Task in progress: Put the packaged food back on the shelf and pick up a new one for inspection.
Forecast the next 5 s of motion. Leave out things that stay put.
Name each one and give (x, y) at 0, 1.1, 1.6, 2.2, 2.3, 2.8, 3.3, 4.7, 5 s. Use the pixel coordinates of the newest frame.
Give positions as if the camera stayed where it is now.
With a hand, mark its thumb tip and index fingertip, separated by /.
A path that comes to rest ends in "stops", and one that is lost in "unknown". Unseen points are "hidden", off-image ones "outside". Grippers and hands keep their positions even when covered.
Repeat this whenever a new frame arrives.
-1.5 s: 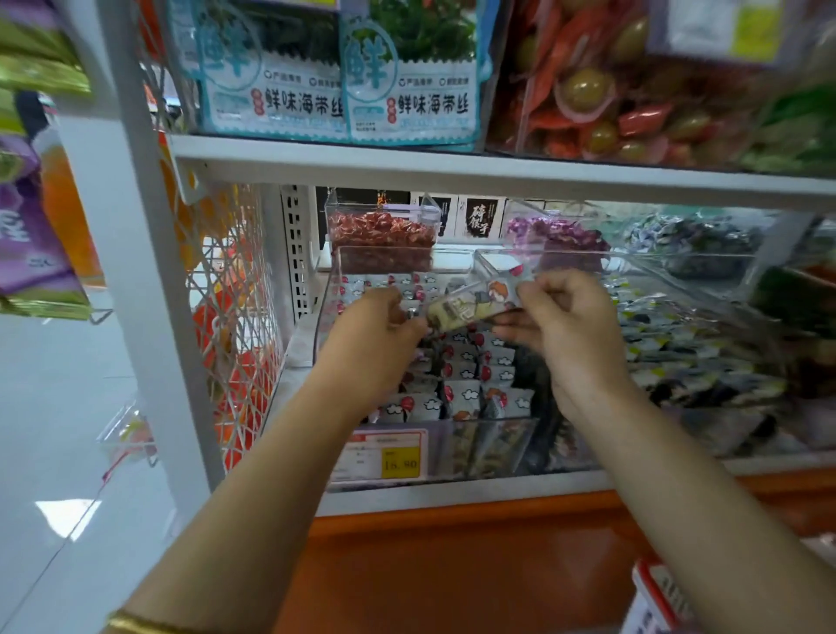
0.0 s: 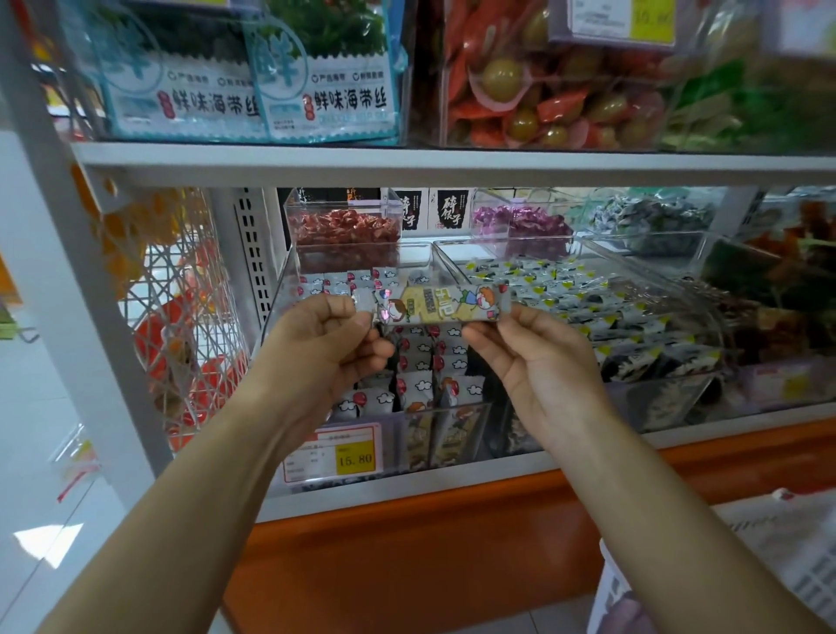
small cartoon-printed snack packet: (434, 305) (439, 336) (422, 356) (417, 319) (421, 314) (436, 260) (386, 252) hidden hidden
small cartoon-printed snack packet: hidden hidden hidden hidden hidden hidden hidden (364, 251) (401, 279)
left hand: (368, 313)/(367, 317) (394, 337)/(400, 306) (393, 325)/(374, 357) (380, 314)/(390, 329) (378, 297)/(392, 316) (393, 301)/(367, 281) (394, 311)/(363, 321) (365, 310)/(349, 303) (357, 294)/(352, 283)
right hand: (494, 316)/(486, 311) (475, 315)/(474, 314) (459, 320)/(453, 334) (448, 330)/(453, 285) (451, 319)/(456, 275) (450, 246)/(463, 248) (396, 235)/(405, 227) (384, 213)/(389, 219) (456, 250)/(452, 257)

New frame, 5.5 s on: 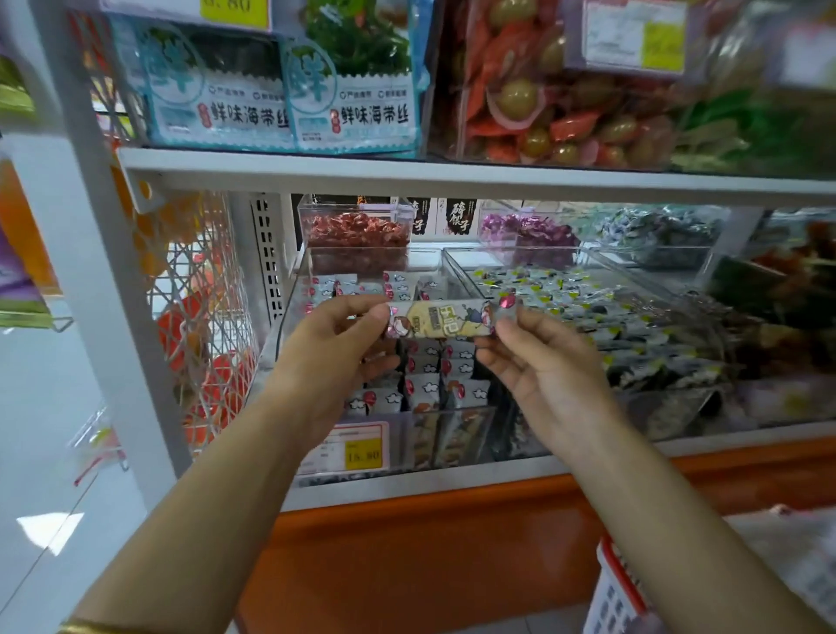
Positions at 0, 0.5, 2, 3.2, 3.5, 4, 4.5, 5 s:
small cartoon-printed snack packet: (444, 318) (441, 314) (449, 335) (432, 316) (436, 280) (373, 257) hidden hidden
left hand: (381, 305)/(393, 303) (370, 306)/(375, 325) (411, 337)/(420, 294) (408, 311)/(412, 330) (406, 314)/(378, 285) (400, 341)/(381, 309) (396, 342)/(381, 309) (389, 373)/(388, 329)
right hand: (494, 322)/(491, 317) (501, 311)/(492, 311) (484, 320)/(480, 309) (460, 331)/(463, 295) (453, 271)/(460, 269) (381, 245)/(386, 226) (389, 255)/(379, 246) (427, 347)/(416, 340)

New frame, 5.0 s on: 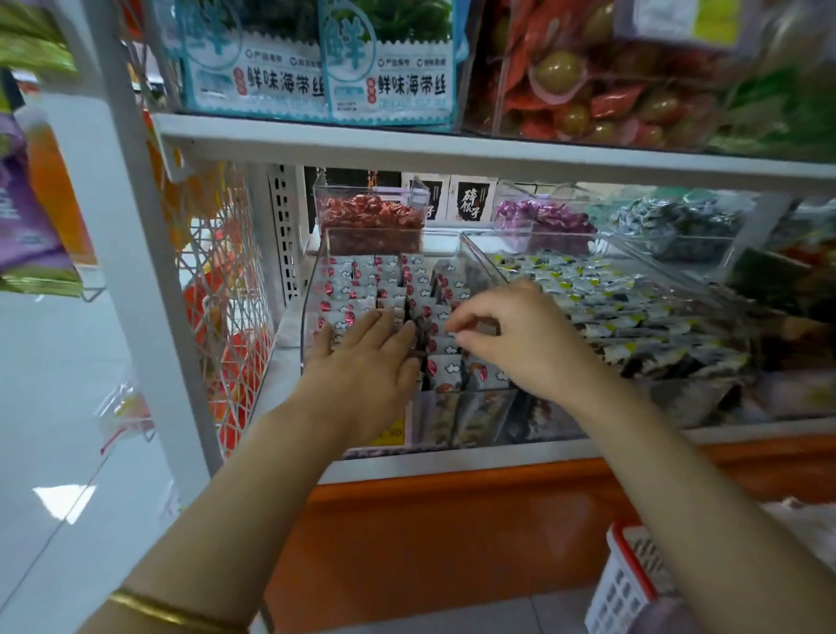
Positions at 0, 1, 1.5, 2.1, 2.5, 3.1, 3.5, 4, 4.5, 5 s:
small cartoon-printed snack packet: hidden (488, 290) (477, 294) (470, 302) (472, 298) (469, 291) (456, 293) (499, 300) (486, 290) (472, 307)
left hand: (412, 351)/(410, 309) (434, 284)/(447, 300) (407, 272)/(419, 299) (395, 283)/(394, 318) (403, 282)/(401, 305) (404, 271)/(402, 301) (386, 273)/(384, 296) (446, 305)/(442, 280) (421, 286)/(417, 294) (431, 300)/(435, 289)
right hand: (451, 327)/(440, 320) (546, 278)/(537, 283) (537, 280)/(529, 291) (543, 277)/(538, 298) (544, 282)/(546, 302) (532, 293)/(523, 300) (522, 290)/(505, 270) (556, 276)/(533, 293) (546, 279)/(524, 287) (521, 309)/(514, 298)

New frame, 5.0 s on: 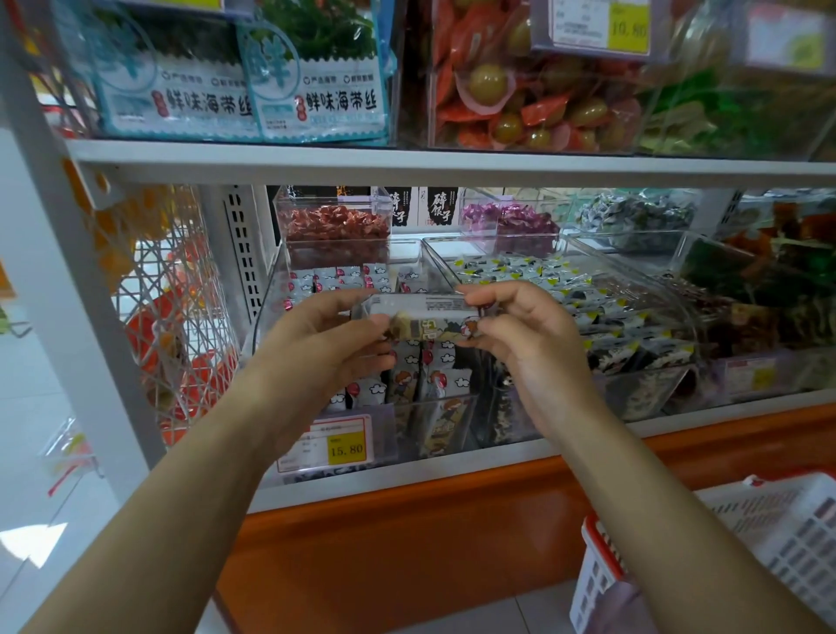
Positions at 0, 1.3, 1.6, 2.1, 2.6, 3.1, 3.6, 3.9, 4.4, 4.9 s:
small cartoon-printed snack packet: (425, 318) (441, 312) (425, 359) hidden hidden hidden hidden hidden hidden hidden
small cartoon-printed snack packet: hidden hidden hidden hidden (399, 351) (425, 314) (415, 313) (395, 313) (430, 299) (427, 308)
left hand: (382, 314)/(387, 302) (378, 316)/(370, 290) (375, 387)/(368, 331) (367, 372)/(365, 324) (357, 368)/(364, 319) (352, 328)/(361, 292) (352, 305)/(366, 323) (317, 297)/(337, 319) (368, 314)/(374, 333) (370, 307)/(370, 325)
right hand: (473, 316)/(464, 306) (472, 293)/(477, 286) (408, 347)/(426, 325) (408, 358)/(382, 359) (390, 338)/(388, 332) (461, 268)/(461, 274) (473, 317)/(469, 304) (458, 333)/(459, 319) (488, 296)/(479, 300) (483, 298)/(475, 304)

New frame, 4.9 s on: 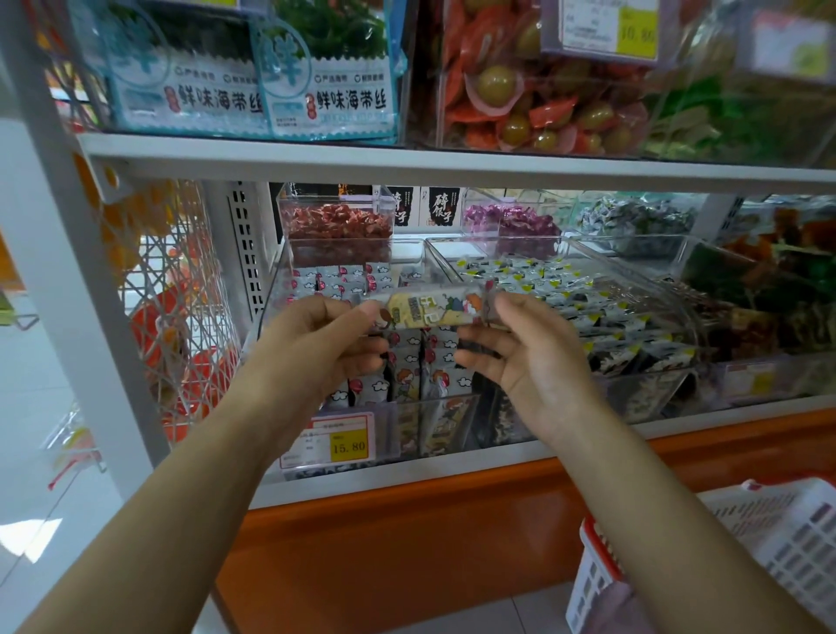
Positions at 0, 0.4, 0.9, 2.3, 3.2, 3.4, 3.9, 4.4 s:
small cartoon-printed snack packet: (431, 307) (424, 319) (440, 343) (472, 298) (453, 319) (431, 329) (395, 361) hidden
left hand: (376, 306)/(374, 323) (373, 316)/(374, 296) (401, 340)/(406, 321) (405, 335)/(386, 292) (411, 376)/(400, 371) (398, 371)/(396, 376) (380, 368)/(369, 341) (369, 350)/(367, 321)
right hand: (487, 299)/(479, 304) (470, 316)/(461, 297) (474, 312)/(475, 331) (505, 287)/(513, 280) (469, 289)/(486, 279) (422, 314)/(439, 291) (406, 343)/(378, 342) (422, 300)/(393, 295)

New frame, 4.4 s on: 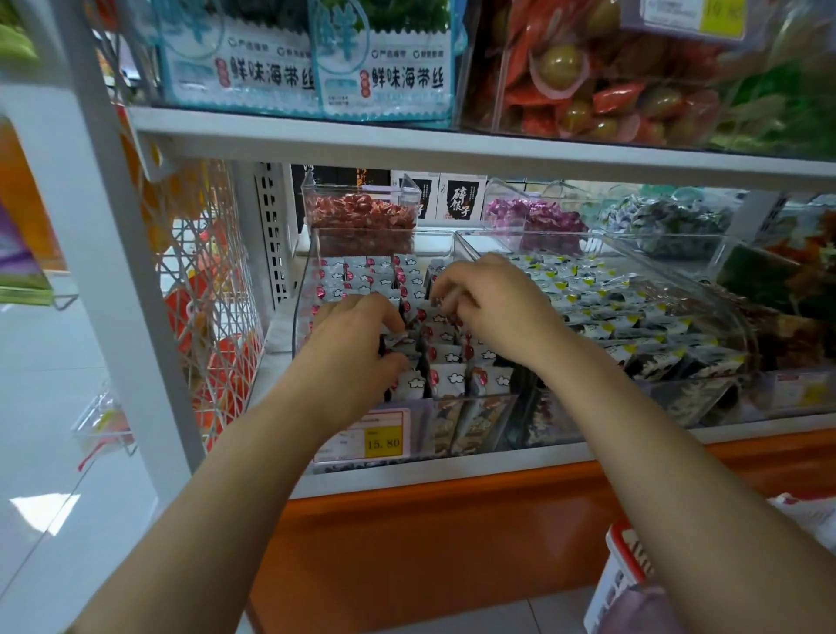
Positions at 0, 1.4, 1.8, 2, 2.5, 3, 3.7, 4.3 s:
small cartoon-printed snack packet: hidden (458, 293) (472, 296) (469, 302) (482, 327) (473, 326) (467, 347) (475, 335)
left hand: (404, 344)/(403, 314) (399, 285)/(398, 305) (416, 308)/(431, 291) (427, 312)/(435, 272) (443, 332)/(460, 288) (429, 319)/(440, 303) (438, 318)/(426, 340) (441, 319)/(448, 309)
right hand: (459, 293)/(428, 287) (521, 305)/(508, 291) (539, 283)/(527, 290) (515, 292)/(519, 304) (519, 299)/(519, 308) (498, 309)/(490, 297) (486, 312)/(481, 322) (512, 310)/(494, 323)

